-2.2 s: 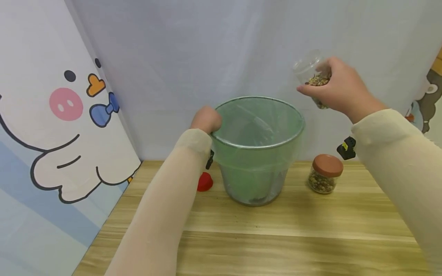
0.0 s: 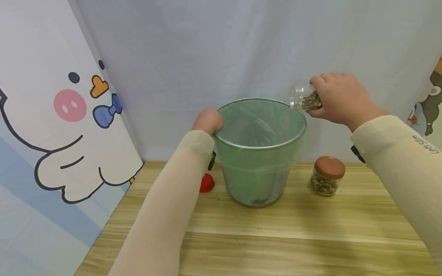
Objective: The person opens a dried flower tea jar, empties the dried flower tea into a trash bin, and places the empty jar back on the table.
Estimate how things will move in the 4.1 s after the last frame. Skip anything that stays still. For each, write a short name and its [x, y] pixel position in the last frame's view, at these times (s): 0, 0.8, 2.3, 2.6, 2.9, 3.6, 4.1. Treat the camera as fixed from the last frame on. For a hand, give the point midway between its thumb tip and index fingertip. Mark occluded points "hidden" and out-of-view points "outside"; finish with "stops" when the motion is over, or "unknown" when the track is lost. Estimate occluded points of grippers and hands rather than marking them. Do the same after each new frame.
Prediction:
clear open plastic jar: [309, 97] [306, 95] [297, 100] [295, 101] [293, 102] stops
right hand: [304, 102] [303, 101] [296, 101] [296, 102] [295, 101] [296, 92] [294, 90]

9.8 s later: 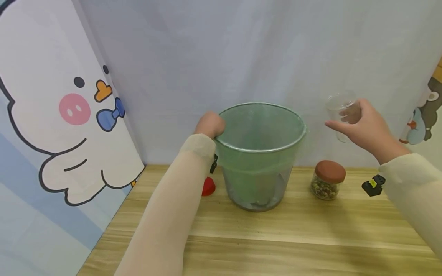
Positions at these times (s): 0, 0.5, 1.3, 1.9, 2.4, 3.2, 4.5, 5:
clear open plastic jar: [344, 116] [369, 122] [390, 144] [385, 158] [372, 169] [364, 177] [363, 181] [364, 181]
right hand: [325, 118] [347, 119] [368, 137] [364, 150] [352, 161] [349, 169] [349, 173] [352, 175]

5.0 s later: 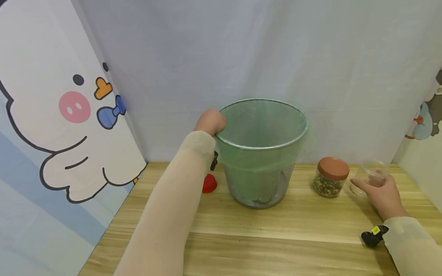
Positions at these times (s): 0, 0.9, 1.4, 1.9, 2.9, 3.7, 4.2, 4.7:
right hand: [356, 172] [375, 170] [380, 175] [356, 172] [330, 167] [322, 170] stops

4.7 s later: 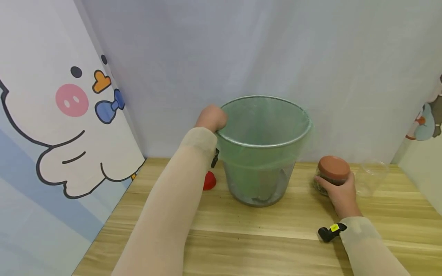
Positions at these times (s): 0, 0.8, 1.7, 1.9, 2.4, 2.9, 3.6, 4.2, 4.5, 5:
flower tea jar with terracotta lid: [331, 176] [331, 177] [333, 176] [333, 176] [336, 174] [332, 169] [331, 166] [313, 174] [300, 181] [300, 181]
left hand: [217, 120] [218, 120] [217, 119] [217, 119] [217, 118] [217, 118] [217, 117] [216, 117] [217, 117] [210, 115]

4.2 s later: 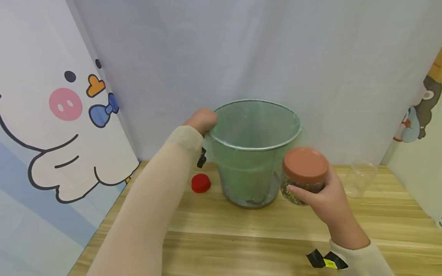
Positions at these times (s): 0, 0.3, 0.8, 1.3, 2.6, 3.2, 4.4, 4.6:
flower tea jar with terracotta lid: [303, 176] [290, 182] [291, 183] [279, 186] [262, 200] [255, 218] stops
left hand: [210, 121] [211, 120] [204, 118] [194, 131] [228, 175] [251, 205] [253, 206] [255, 207]
right hand: [289, 168] [278, 175] [277, 176] [265, 183] [250, 199] [245, 214] [241, 217] [241, 217]

